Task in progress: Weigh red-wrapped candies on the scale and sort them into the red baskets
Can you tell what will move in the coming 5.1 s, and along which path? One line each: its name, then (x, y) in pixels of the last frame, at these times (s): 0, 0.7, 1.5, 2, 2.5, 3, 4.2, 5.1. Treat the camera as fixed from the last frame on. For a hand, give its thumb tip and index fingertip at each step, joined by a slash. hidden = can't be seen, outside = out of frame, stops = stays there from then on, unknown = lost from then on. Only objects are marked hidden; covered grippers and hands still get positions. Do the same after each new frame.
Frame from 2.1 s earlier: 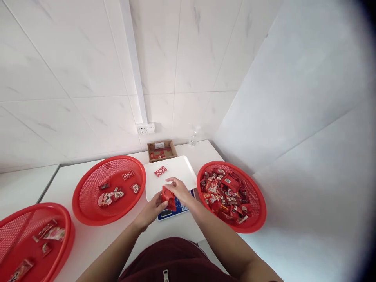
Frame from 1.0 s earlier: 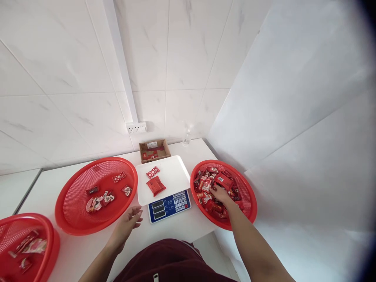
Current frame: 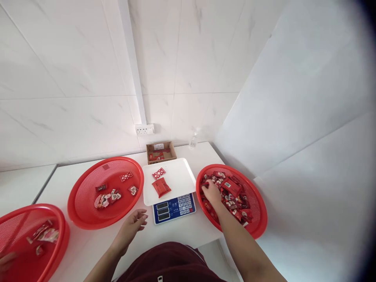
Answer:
red plastic basket: (106, 192) (106, 192) (106, 192) (106, 192) (106, 192) (106, 192) (108, 205) (108, 211)
small dark red candy: hidden (170, 182) (178, 186) (173, 182) stops
left hand: (148, 213)/(147, 212) (139, 222)/(140, 219) (140, 221)/(140, 218) (137, 221)/(137, 219) (129, 226)/(129, 223) (133, 228)/(134, 224) (89, 233)/(90, 222) (72, 222)/(61, 212)
right hand: (204, 185)/(205, 182) (175, 175)/(175, 175) (178, 178)/(179, 172) (176, 185)/(175, 179) (205, 194)/(204, 186) (206, 204)/(206, 197) (206, 205)/(206, 199) (206, 205)/(206, 200)

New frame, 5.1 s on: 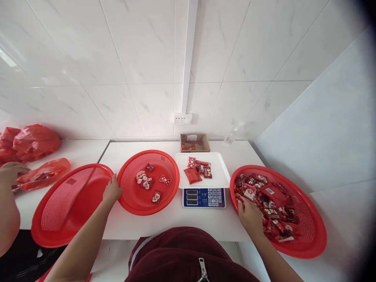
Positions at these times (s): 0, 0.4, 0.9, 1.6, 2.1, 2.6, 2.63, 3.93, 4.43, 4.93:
red plastic basket: (148, 182) (140, 190) (83, 215) (122, 198) stops
red plastic basket: (73, 205) (87, 170) (117, 152) (143, 164) (149, 171) (148, 170) (148, 170) (144, 164) stops
square red candy packet: (193, 175) (193, 175) (193, 175) (190, 175) (200, 169) (149, 177) stops
red polka-dot candy: (192, 162) (192, 162) (192, 162) (192, 162) (192, 162) (189, 160) (189, 161) (147, 180) stops
long red candy stick: (203, 163) (203, 163) (203, 163) (203, 163) (203, 163) (203, 163) (204, 163) (157, 169) stops
left hand: (122, 183)/(115, 174) (117, 178)/(115, 164) (108, 175)/(116, 169) (147, 188)/(150, 184) (146, 198)/(151, 194) (148, 197)/(150, 193) (148, 197)/(150, 192) (150, 186)/(149, 183) (155, 184)/(154, 178) (167, 186)/(168, 181)
right hand: (240, 202)/(239, 198) (240, 202)/(239, 198) (240, 202)/(239, 198) (191, 177)/(194, 165) (201, 170)/(200, 162) (187, 167)/(186, 158) (189, 167)/(186, 159) (274, 202)/(269, 195) (255, 191)/(255, 188) unknown

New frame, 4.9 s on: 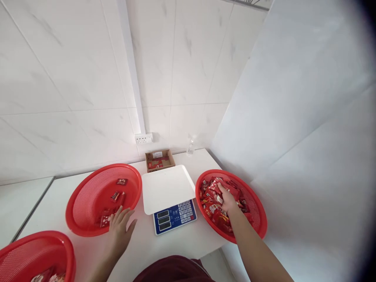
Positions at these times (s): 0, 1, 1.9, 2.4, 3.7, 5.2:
square red candy packet: hidden hidden (214, 186) (177, 184) stops
red candy packet with white print: hidden (171, 220) (177, 219) (150, 231) (151, 224) (148, 225)
small red and white candy: hidden hidden hidden hidden (216, 183) (167, 198)
left hand: (132, 219)/(134, 212) (168, 214)/(174, 213) (179, 218)/(178, 214) (151, 226)/(153, 222) (153, 218)/(155, 215) (150, 220)/(152, 218)

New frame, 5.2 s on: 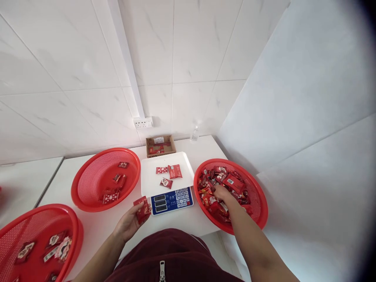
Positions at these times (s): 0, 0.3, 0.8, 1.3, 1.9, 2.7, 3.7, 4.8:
red candy packet with white print: (142, 208) (142, 208) (143, 209) (135, 212) (138, 212) (141, 212) (147, 212) hidden
small orange-red candy: hidden (219, 186) (203, 184) (172, 184) stops
left hand: (145, 204)/(146, 202) (145, 203)/(147, 202) (145, 203)/(147, 202) (137, 207)/(139, 206) (140, 207)/(142, 205) (143, 206)/(146, 205) (149, 216)/(150, 209) (108, 214)/(107, 207)
right hand: (213, 194)/(211, 193) (217, 184)/(216, 183) (203, 179)/(203, 180) (215, 179)/(213, 175) (223, 184)/(226, 178) (205, 198)/(202, 194) (164, 190)/(163, 185) (196, 203)/(199, 192)

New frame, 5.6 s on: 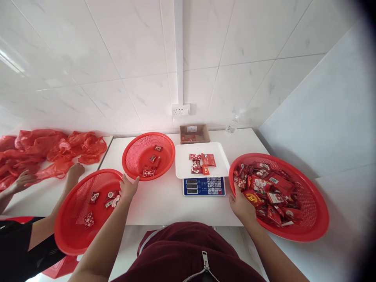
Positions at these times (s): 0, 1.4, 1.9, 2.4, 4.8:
red plastic basket: (91, 211) (96, 168) stops
red plastic basket: (149, 156) (145, 176) (147, 170) stops
left hand: (138, 176)/(123, 175) (153, 177)/(157, 167) (148, 182)/(150, 179) (160, 174)/(158, 163) (184, 186)/(186, 180)
right hand: (232, 194)/(235, 183) (231, 192)/(235, 182) (231, 192)/(235, 183) (231, 194)/(235, 183) (251, 189)/(251, 194)

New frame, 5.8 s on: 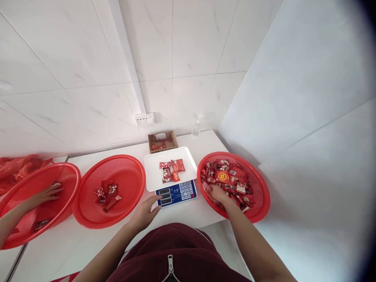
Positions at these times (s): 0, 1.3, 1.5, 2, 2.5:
pink and white candy packet: (207, 187) (208, 181) (208, 175) (162, 199) (160, 209)
left hand: (160, 205)/(163, 198) (160, 211)/(163, 201) (164, 206)/(165, 198) (160, 189)/(164, 189) (157, 190)/(161, 193)
right hand: (208, 187)/(208, 189) (205, 185)/(205, 187) (201, 180)/(200, 179) (161, 195)/(163, 193) (156, 197)/(150, 187)

